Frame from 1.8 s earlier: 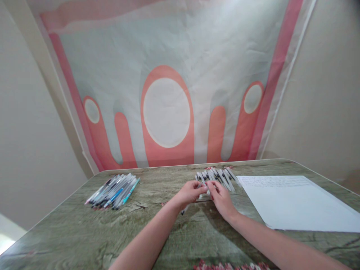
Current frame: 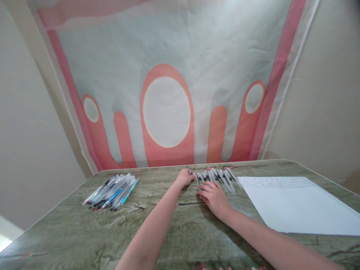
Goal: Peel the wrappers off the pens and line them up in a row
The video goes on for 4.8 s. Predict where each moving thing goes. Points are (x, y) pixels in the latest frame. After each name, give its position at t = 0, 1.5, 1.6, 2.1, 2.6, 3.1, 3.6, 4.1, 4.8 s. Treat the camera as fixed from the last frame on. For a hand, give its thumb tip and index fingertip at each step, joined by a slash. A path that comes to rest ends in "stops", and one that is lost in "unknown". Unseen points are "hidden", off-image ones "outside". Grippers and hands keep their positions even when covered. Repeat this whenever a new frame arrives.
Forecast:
clear pen barrel: hidden (197, 185) (196, 185) (198, 184) (198, 185) (197, 185) (199, 181) (200, 178) (200, 178)
right hand: (201, 196)/(197, 195) (201, 197)/(201, 191) (202, 197)/(200, 189) (204, 197)/(200, 189) (205, 196)/(202, 192) (205, 196)/(203, 193) (206, 193)/(204, 189) stops

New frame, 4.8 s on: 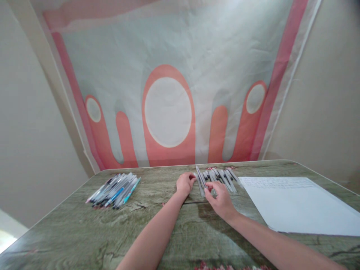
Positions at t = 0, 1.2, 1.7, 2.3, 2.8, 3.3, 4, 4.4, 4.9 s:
left hand: (197, 179)/(195, 178) (189, 171)/(190, 168) (188, 171)/(189, 172) (187, 171)/(187, 172) stops
right hand: (208, 190)/(206, 187) (208, 188)/(210, 196) (209, 187)/(207, 194) (209, 187)/(206, 193) stops

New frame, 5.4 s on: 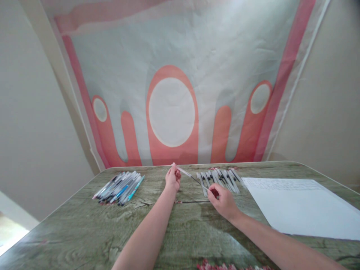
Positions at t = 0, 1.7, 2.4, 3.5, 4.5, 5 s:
clear pen barrel: (183, 172) (196, 186) (197, 184) (195, 184) (192, 184) (192, 184)
left hand: (175, 165)/(176, 168) (197, 174)/(193, 175) (194, 184)/(195, 178) (193, 184)/(196, 180) (137, 180)/(135, 180) (136, 180)/(135, 180)
right hand: (210, 192)/(210, 195) (209, 192)/(207, 193) (206, 183)/(206, 181) (205, 187)/(199, 185) (201, 202)/(195, 202) (202, 201)/(196, 202)

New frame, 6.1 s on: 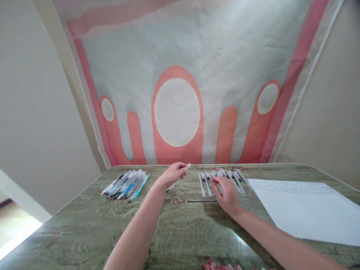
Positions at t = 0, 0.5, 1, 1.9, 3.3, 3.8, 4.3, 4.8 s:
clear pen barrel: (178, 178) (198, 201) (205, 195) (187, 187) (188, 186) (197, 187) (201, 194) (201, 195)
left hand: (188, 169)/(188, 169) (215, 187)/(214, 196) (215, 185)/(216, 195) (188, 172)/(188, 174) (190, 172)/(190, 174) (193, 171)/(195, 170) (194, 176)/(196, 177) (194, 177)/(195, 179)
right hand: (214, 185)/(211, 181) (215, 184)/(212, 188) (217, 182)/(215, 190) (195, 172)/(192, 172) (195, 171)/(194, 172) (197, 189)/(197, 192) (201, 198)/(201, 201) (200, 198)/(201, 201)

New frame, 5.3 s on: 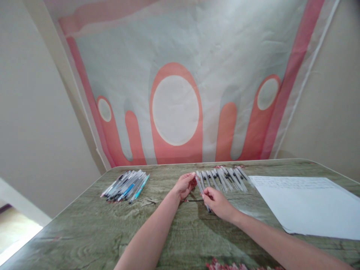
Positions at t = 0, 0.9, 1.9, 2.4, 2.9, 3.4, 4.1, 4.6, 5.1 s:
clear pen barrel: (202, 193) (202, 194) (202, 195) (202, 194) (206, 187) (199, 178) stops
left hand: (193, 173)/(194, 176) (199, 176)/(200, 176) (194, 176)/(199, 168) (195, 173)/(199, 167) (202, 175)/(207, 175) (190, 168)/(192, 165) (191, 169)/(193, 167) stops
right hand: (203, 198)/(204, 201) (204, 198)/(204, 201) (203, 198)/(203, 200) (203, 196)/(204, 200) (208, 188)/(206, 193) (210, 186)/(205, 193) (209, 188)/(206, 194) stops

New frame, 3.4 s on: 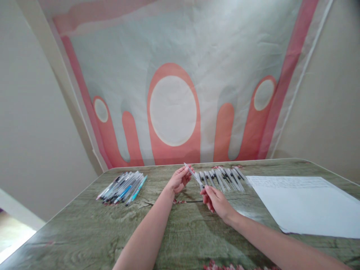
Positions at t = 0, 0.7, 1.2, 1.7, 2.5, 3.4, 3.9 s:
right hand: (208, 187)/(202, 194) (206, 189)/(203, 195) (204, 190)/(201, 197) (204, 189)/(201, 197) (203, 189)/(200, 197) (202, 192)/(201, 197) (202, 193)/(201, 197)

